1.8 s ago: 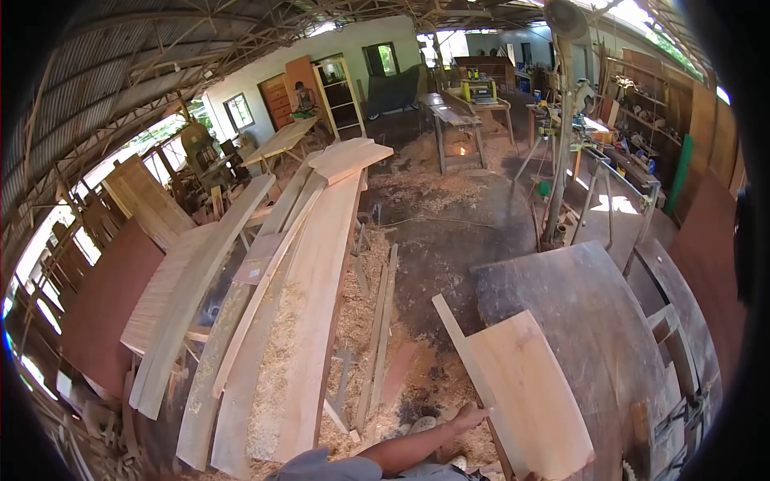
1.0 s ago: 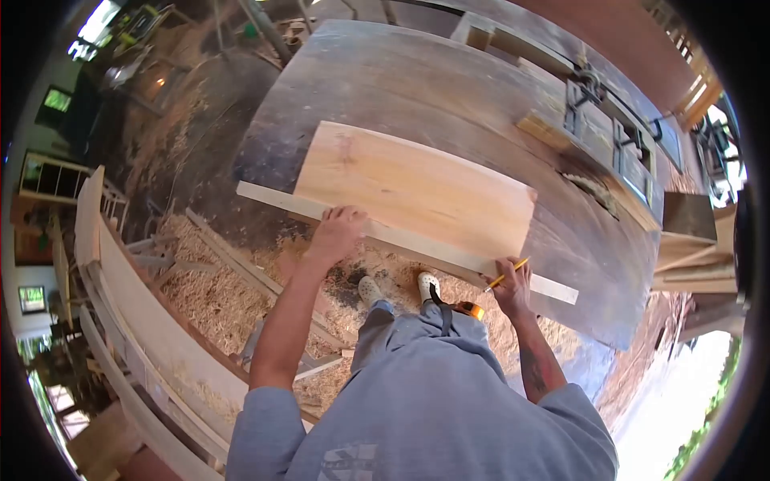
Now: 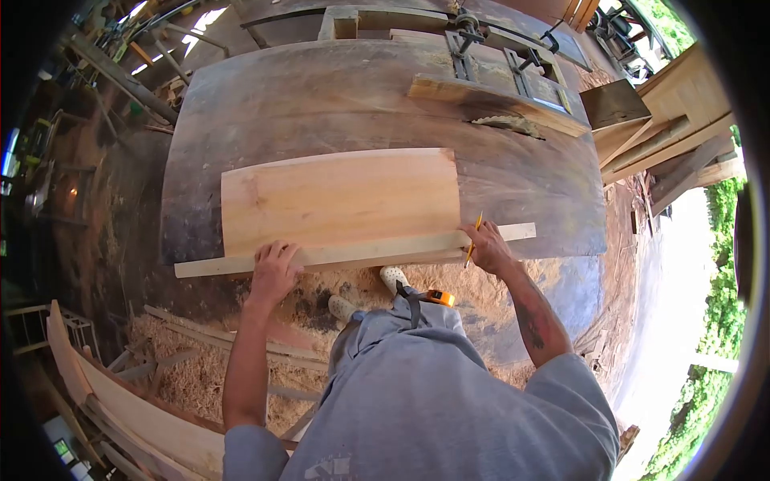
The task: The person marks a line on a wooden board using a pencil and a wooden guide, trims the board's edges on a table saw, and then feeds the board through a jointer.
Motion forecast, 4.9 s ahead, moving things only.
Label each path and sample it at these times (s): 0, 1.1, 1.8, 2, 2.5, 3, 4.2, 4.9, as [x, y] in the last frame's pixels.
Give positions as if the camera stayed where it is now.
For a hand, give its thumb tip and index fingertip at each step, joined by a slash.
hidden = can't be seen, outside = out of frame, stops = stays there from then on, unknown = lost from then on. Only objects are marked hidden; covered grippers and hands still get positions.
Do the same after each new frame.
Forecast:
long thin wooden guide strip: [359, 251] [357, 251] [328, 249] [328, 250] [328, 250] [345, 251] [352, 250] [331, 253]
yellow pencil: [473, 240] [472, 242] [472, 231] [472, 230] [473, 232] [469, 229] [464, 234] [383, 288]
left hand: [298, 270]/[296, 248] [299, 269]/[298, 246] [302, 267]/[299, 246] [302, 267]/[299, 247] [303, 267]/[300, 248] [301, 267]/[300, 248] [302, 269]/[300, 249] [322, 252]/[310, 247]
right hand: [466, 248]/[461, 228] [462, 250]/[461, 230] [466, 234]/[461, 229] [467, 235]/[461, 230] [468, 234]/[462, 229] [456, 241]/[460, 230] [456, 240]/[458, 231] [368, 290]/[375, 280]

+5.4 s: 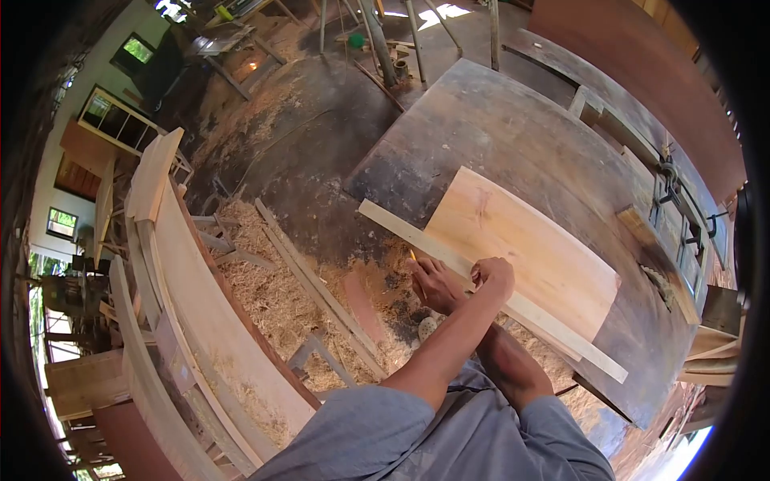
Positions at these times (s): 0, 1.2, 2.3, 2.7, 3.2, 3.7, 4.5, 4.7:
long thin wooden guide strip: [500, 292] [508, 298] [509, 301] [512, 302] [507, 300] [487, 284] [492, 290] [500, 292]
yellow pencil: [416, 259] [522, 323] [544, 348] [552, 357] [541, 338] [446, 273] [430, 261] [505, 310]
right hand: [414, 281]/[411, 264] [519, 343]/[521, 328] [522, 347]/[533, 340] [550, 345]/[549, 342] [538, 348]/[542, 346] [440, 293]/[443, 282] [429, 284]/[426, 271] [503, 330]/[504, 318]

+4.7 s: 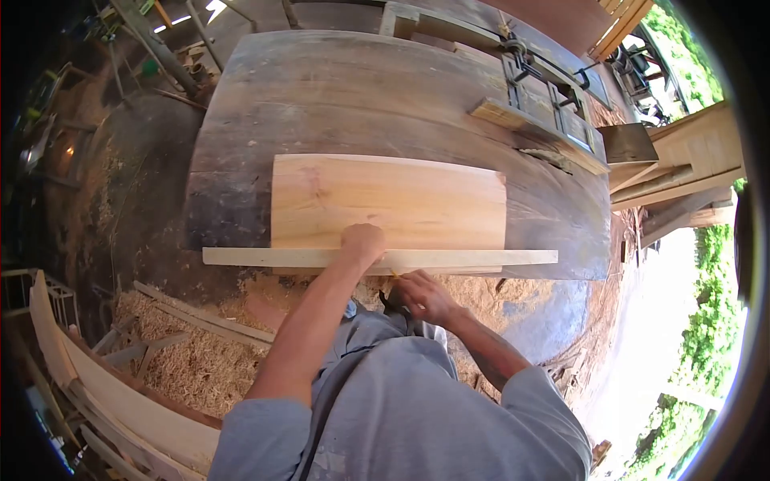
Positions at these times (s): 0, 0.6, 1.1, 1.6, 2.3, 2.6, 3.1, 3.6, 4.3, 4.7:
wide light wooden board: [389, 209] [389, 209] [389, 209] [389, 209] [389, 209] [389, 209] [383, 218] [421, 259] [520, 297] [564, 259]
long thin wooden guide strip: [381, 257] [423, 259] [411, 358] outside outside stops
yellow pencil: [396, 275] [541, 244] [516, 323] [509, 441] hidden hidden hidden hidden hidden hidden
left hand: [374, 253]/[371, 247] [368, 254]/[358, 251] [461, 355]/[446, 342] outside [405, 444]/[392, 454] [441, 349]/[423, 346] [473, 271]/[469, 275] [481, 325]/[475, 319] [507, 358]/[496, 348] [585, 270]/[586, 256]
right hand: [405, 295]/[399, 284] [532, 267]/[536, 259] [513, 342]/[522, 338] [529, 446]/[513, 450] [669, 407]/[675, 406] [690, 388]/[698, 387] [494, 177]/[492, 149] [505, 276]/[516, 249] [571, 246]/[579, 224] [608, 250]/[609, 250]

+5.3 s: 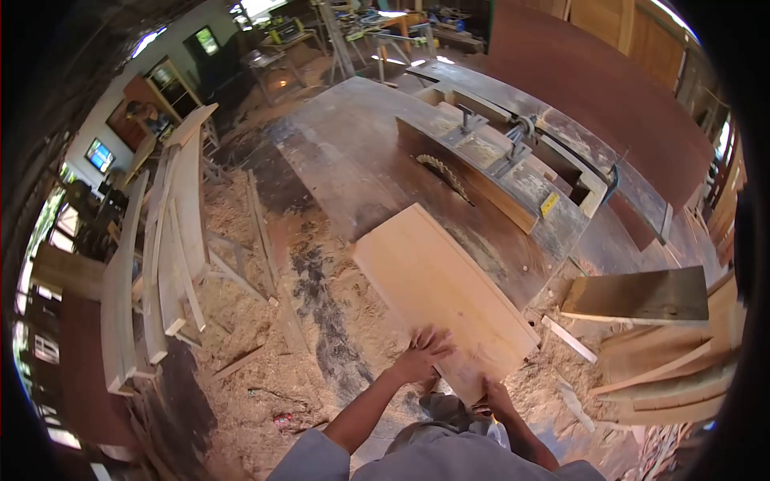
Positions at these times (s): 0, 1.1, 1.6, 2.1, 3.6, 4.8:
wide light wooden board: [443, 298] [435, 299] [420, 305] [462, 306] [510, 293] [510, 288]
left hand: [441, 373]/[455, 349] [439, 367]/[427, 366] [427, 381]/[417, 390] [480, 382]/[473, 392] [523, 352]/[511, 369] [520, 347]/[510, 365]
right hand: [486, 378]/[477, 389] [576, 263]/[573, 267] [567, 251]/[564, 251] [559, 312]/[555, 312] [572, 307]/[565, 309] [572, 302]/[563, 302]

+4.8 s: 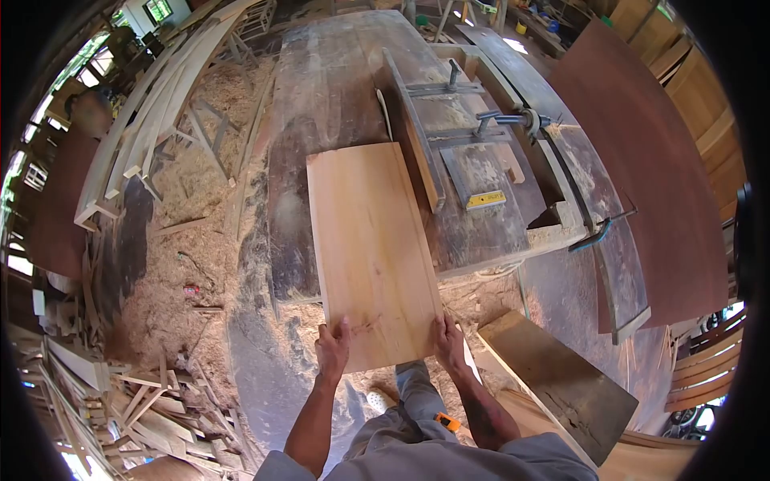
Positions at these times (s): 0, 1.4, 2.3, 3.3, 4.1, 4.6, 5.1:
wide light wooden board: [373, 255] [372, 250] [371, 245] [368, 236] [367, 232] [365, 226] [365, 222]
left hand: [347, 321]/[334, 333] [345, 316]/[332, 327] [344, 310]/[331, 321] [341, 297]/[328, 311] [372, 353]/[378, 306] [359, 328]/[376, 294] [357, 322]/[376, 288]
right hand: [440, 318]/[436, 312] [437, 314]/[434, 309] [437, 307]/[434, 301] [432, 298]/[430, 295] [431, 291]/[426, 290] [429, 287]/[426, 285] [428, 281]/[426, 284]

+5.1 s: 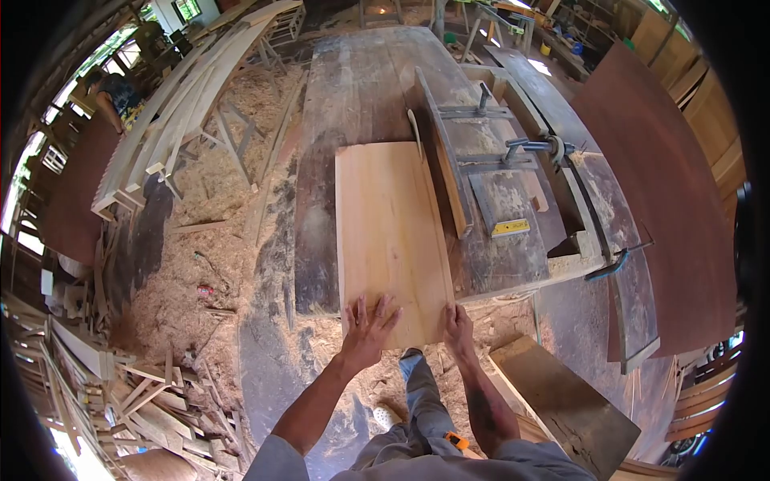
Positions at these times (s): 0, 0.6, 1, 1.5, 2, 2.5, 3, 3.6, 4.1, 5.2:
wide light wooden board: [392, 243] [392, 240] [393, 237] [392, 232] [392, 227] [393, 228] [391, 221] [390, 216] stops
right hand: [450, 305]/[446, 308] [448, 301]/[447, 309] [445, 306]/[460, 301] [395, 302]/[401, 284] [395, 298]/[400, 281] [396, 298]/[401, 280] [395, 292]/[400, 274] [393, 286]/[399, 268] [393, 283]/[399, 267] [393, 279]/[399, 263]

